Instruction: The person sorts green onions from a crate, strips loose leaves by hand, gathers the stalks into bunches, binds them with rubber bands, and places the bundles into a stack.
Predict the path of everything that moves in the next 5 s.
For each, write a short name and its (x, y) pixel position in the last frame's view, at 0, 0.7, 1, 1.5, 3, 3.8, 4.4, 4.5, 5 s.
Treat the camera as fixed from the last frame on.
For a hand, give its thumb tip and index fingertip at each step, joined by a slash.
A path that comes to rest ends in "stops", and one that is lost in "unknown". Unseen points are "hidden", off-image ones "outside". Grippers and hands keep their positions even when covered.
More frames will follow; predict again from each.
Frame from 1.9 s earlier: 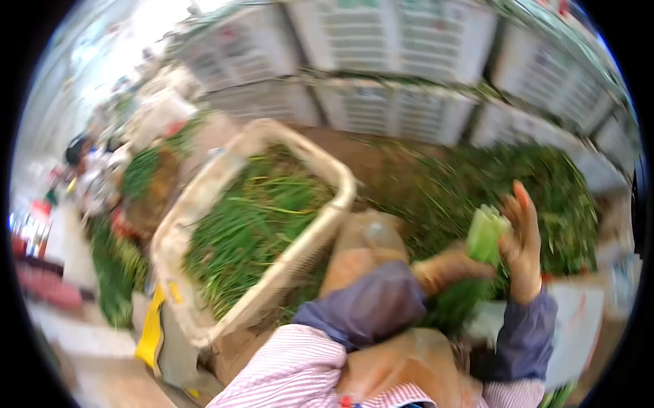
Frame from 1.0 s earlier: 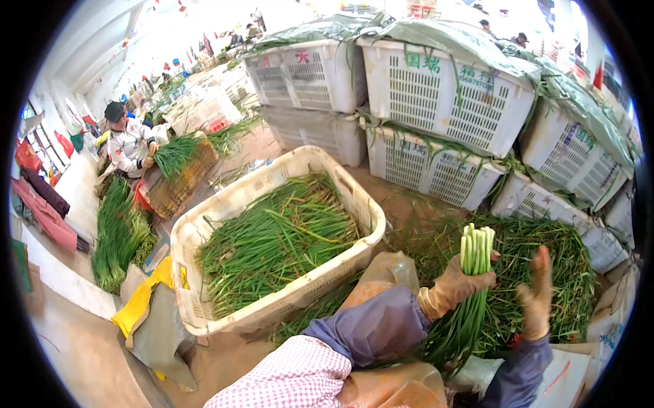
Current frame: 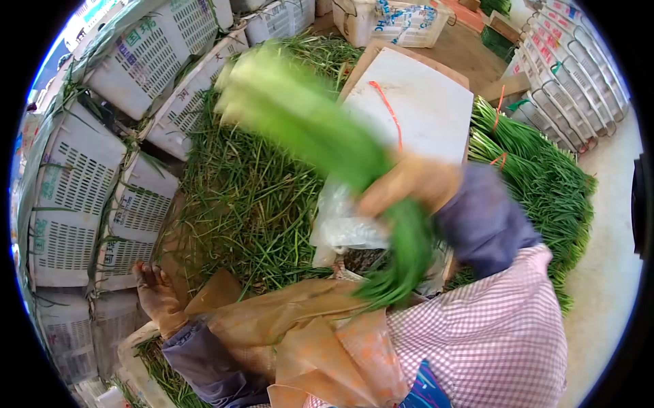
trimmed bunch of green onions: (353, 153) (434, 121) (372, 152) stops
single green onion stalk: hidden hidden hidden hidden (157, 404) (202, 274) hidden hidden hidden
left hand: (138, 270)/(140, 262) (227, 249)/(229, 242) (235, 252)/(237, 246) (242, 344)/(240, 327) (146, 400)/(148, 393) (120, 322)/(107, 307) (164, 370)/(158, 363) (163, 383)/(159, 380) (185, 360)/(165, 361)
right hand: (363, 213)/(339, 176) (399, 130)/(416, 98) (375, 126)/(391, 90) (235, 269)/(209, 267) (137, 388)/(134, 380) (157, 189)/(155, 187) (212, 214)/(198, 201) (204, 259)/(193, 251) (191, 304)/(186, 300)

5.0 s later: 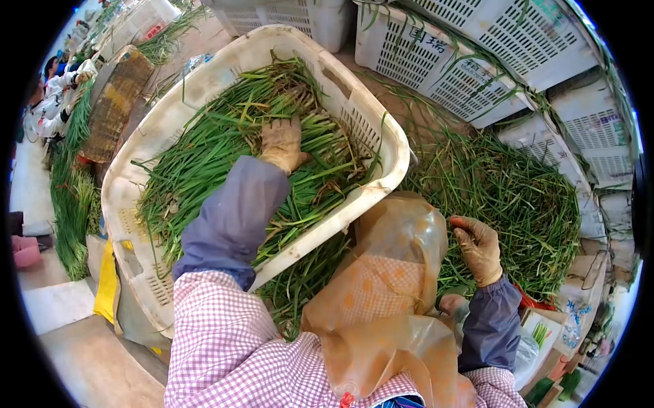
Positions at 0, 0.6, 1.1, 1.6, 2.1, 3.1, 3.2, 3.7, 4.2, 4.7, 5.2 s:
untrimmed bunch of green onions: (268, 163) (285, 154) (259, 137) (368, 132) (586, 213) (482, 315) (465, 304) (426, 289) (407, 294) (324, 251) (395, 304)
leafy weed sprig: hidden hidden hidden (342, 189) (403, 241) (488, 318) (471, 308) (448, 320) (473, 342) (544, 275) hidden
left hand: (305, 157)/(293, 117) (307, 155)/(298, 131) (280, 149)/(273, 114) (284, 213)/(290, 170) (397, 154)/(400, 101) (462, 363)/(466, 339) (452, 353)/(456, 325) (403, 356)/(414, 331) (370, 369)/(384, 321) (278, 341)/(277, 319) (384, 375)/(380, 314)
right hand: (456, 232)/(455, 219) (441, 218)/(439, 210) (288, 160)/(289, 85) (461, 51)/(436, 49) (628, 188)/(627, 193) (535, 242)/(533, 232) (530, 276)/(530, 248) (467, 309)/(462, 291) (518, 296)/(504, 305) (576, 262)/(569, 259) (474, 291)/(463, 286)

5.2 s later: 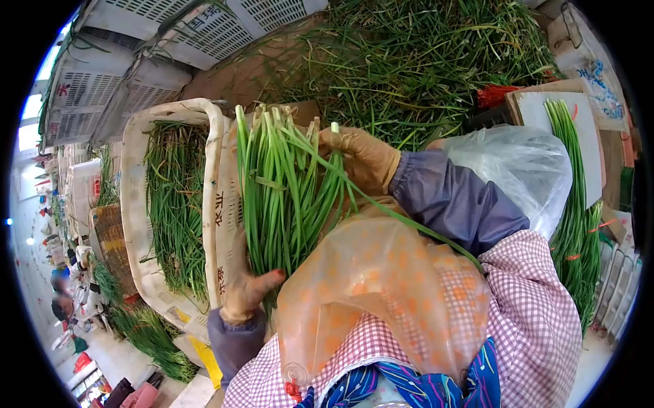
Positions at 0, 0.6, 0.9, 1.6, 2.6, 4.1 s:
untrimmed bunch of green onions: (281, 204) (305, 182) (304, 186) (299, 189) (302, 184) (295, 179)
small bunch of peeled green onions: hidden hidden hidden hidden (331, 128) (351, 119)
left hand: (285, 275)/(260, 222) (323, 225)/(331, 181) (320, 225)/(327, 193) (317, 216)/(320, 188) (316, 223)/(324, 188) (325, 211)/(324, 177)
right hand: (323, 132)/(308, 140) (309, 71)/(293, 89) (383, 60)/(363, 71) (341, 140)/(346, 151) (322, 92)/(311, 111) (306, 118)/(305, 117)

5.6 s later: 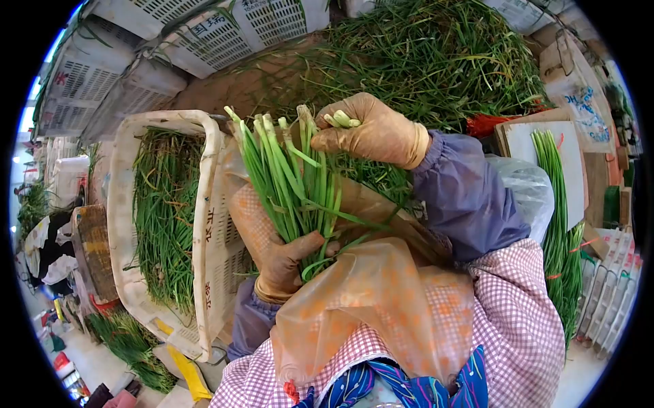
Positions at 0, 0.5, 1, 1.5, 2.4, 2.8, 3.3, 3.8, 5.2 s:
small bunch of peeled green onions: (363, 151) (428, 121) (392, 180) (459, 122) (424, 161) (426, 115) (398, 152) (438, 99) (379, 149)
left hand: (321, 240)/(322, 208) (312, 240)/(320, 214) (317, 238)/(321, 207) (315, 238)/(316, 210) (316, 239)/(319, 214) (307, 239)/(310, 215) (323, 236)/(315, 206) (328, 238)/(320, 211) (319, 234)/(322, 199)
right hand: (313, 148)/(314, 143) (387, 87)/(385, 78) (358, 173)/(363, 170) (424, 88)/(425, 81) (379, 138)/(368, 130) (429, 67)/(416, 76) (358, 128)/(358, 132) (409, 83)/(412, 69) (331, 119)/(328, 119)

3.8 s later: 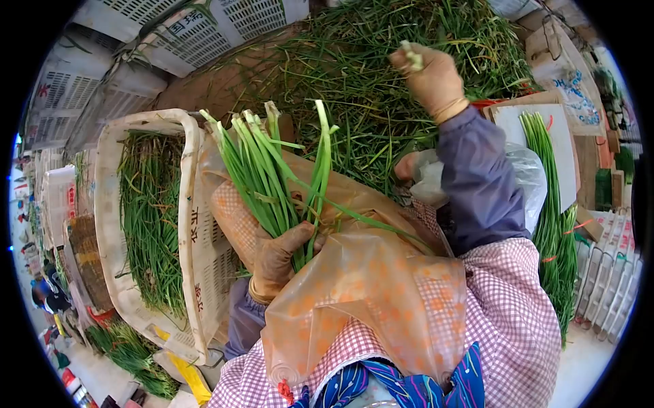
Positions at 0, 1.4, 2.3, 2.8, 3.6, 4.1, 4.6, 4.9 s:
untrimmed bunch of green onions: (280, 202) (283, 193) (286, 192) (284, 193) (287, 194) (279, 193) (282, 190) (288, 190)
small bunch of peeled green onions: (421, 82) (359, 135) (366, 136) (402, 82) (397, 123) (433, 79) (363, 149) (412, 81)
left hand: (311, 231)/(302, 203) (301, 228)/(304, 191) (308, 230)/(307, 200) (308, 220)/(304, 204) (313, 224)/(311, 203) (313, 224)/(307, 195) (303, 218)/(299, 195) (311, 225)/(309, 206)
right hand: (390, 67)/(393, 53) (306, 107)/(304, 106) (312, 136)/(310, 129) (361, 89)/(352, 82) (359, 78)/(359, 93) (439, 21)/(433, 24) (317, 132)/(322, 133) (370, 64)/(366, 56)

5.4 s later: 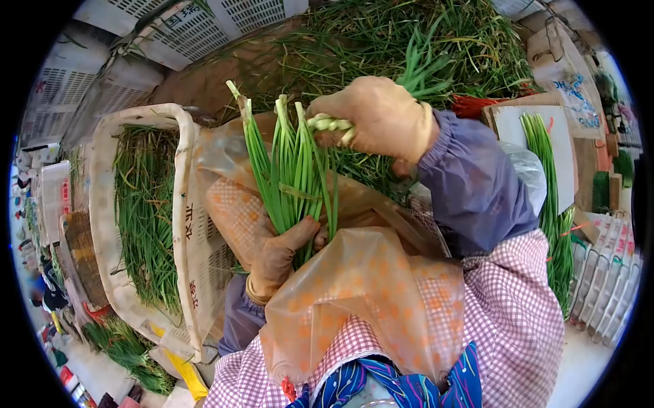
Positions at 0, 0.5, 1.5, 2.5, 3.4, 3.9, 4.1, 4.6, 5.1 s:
untrimmed bunch of green onions: (292, 191) (292, 189) (291, 188) (285, 172) (287, 175) (285, 170) (293, 169) (293, 178) (299, 181)
small bunch of peeled green onions: (378, 107) (421, 41) (372, 148) (434, 79) (366, 138) (438, 78) (373, 132) (409, 79) (365, 107)
left hand: (316, 224)/(313, 201) (315, 222)/(311, 201) (315, 221)/(305, 194) (305, 192)/(300, 171) (308, 187)/(305, 167) (286, 177)/(306, 170) (297, 182)/(316, 173) (301, 187)/(306, 182) (313, 187)/(316, 187)
right hand: (325, 131)/(311, 114) (386, 35)/(385, 27) (313, 117)/(308, 111) (434, 29)/(427, 32) (311, 94)/(315, 95) (436, 5)/(429, 7) (311, 111)/(307, 102) (368, 45)/(364, 28) (326, 134)/(312, 123)

